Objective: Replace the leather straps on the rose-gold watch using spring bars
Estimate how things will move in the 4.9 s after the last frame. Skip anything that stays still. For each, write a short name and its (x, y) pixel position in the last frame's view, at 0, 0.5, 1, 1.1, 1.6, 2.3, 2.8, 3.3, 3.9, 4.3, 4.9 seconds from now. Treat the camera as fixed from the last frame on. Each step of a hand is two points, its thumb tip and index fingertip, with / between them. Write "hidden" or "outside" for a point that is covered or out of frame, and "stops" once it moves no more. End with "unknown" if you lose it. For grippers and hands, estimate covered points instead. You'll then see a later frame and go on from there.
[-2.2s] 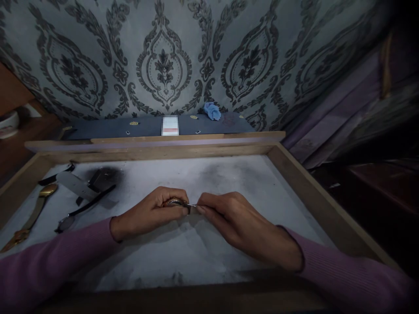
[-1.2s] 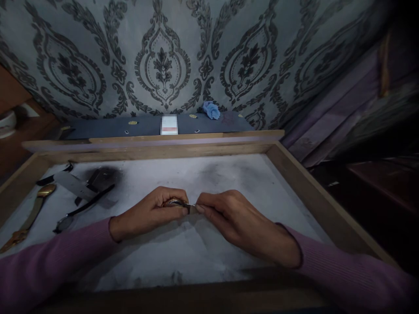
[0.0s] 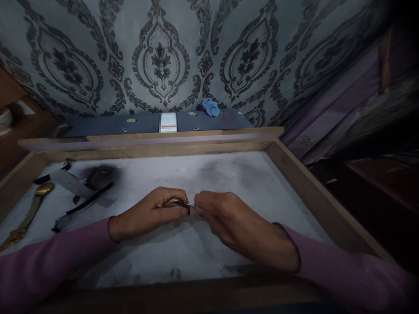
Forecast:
right hand: (204, 210)/(211, 223) (204, 211)/(211, 224) (204, 210)/(214, 221) (204, 210)/(214, 220) (203, 208)/(214, 220) (201, 208)/(214, 221) (200, 207)/(214, 221) stops

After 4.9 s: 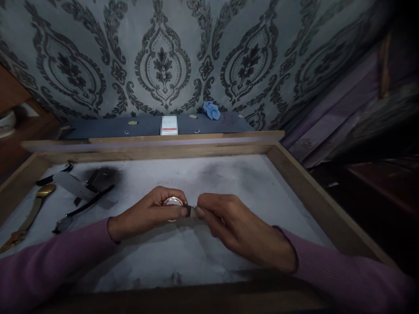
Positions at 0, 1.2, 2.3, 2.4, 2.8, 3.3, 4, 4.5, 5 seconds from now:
right hand: (199, 210)/(214, 227) (198, 210)/(213, 230) (199, 211)/(216, 225) (200, 212)/(215, 227) (200, 212)/(215, 229) (206, 214)/(216, 227) (208, 218)/(215, 227) (206, 215)/(217, 227) (203, 214)/(217, 227)

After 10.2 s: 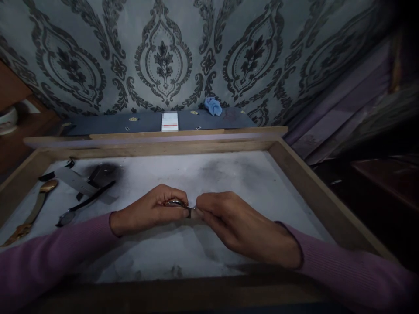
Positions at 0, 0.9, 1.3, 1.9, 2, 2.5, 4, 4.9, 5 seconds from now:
thin metal spring bar tool: (195, 208) (195, 208) (194, 208) (200, 193) (201, 186) (210, 200) stops
left hand: (193, 213)/(183, 220) (192, 212)/(182, 220) (193, 212)/(181, 218) (189, 206)/(178, 214) (189, 205)/(178, 214) (189, 206)/(178, 213) (190, 200)/(175, 210) stops
right hand: (205, 214)/(218, 225) (205, 212)/(218, 224) (202, 211)/(217, 223) (201, 193)/(206, 210) (204, 187)/(200, 196) (194, 205)/(189, 205) (189, 202)/(188, 210) stops

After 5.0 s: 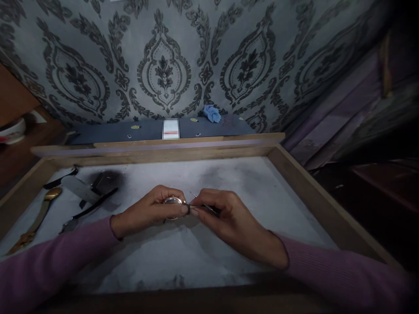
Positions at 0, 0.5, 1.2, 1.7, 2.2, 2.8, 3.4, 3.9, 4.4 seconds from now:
right hand: (193, 209)/(189, 217) (193, 210)/(189, 218) (190, 211)/(190, 222) (190, 211)/(191, 223) (185, 215)/(190, 221) (184, 214)/(189, 222) (184, 211)/(190, 221) (185, 210)/(188, 220) (188, 209)/(189, 219)

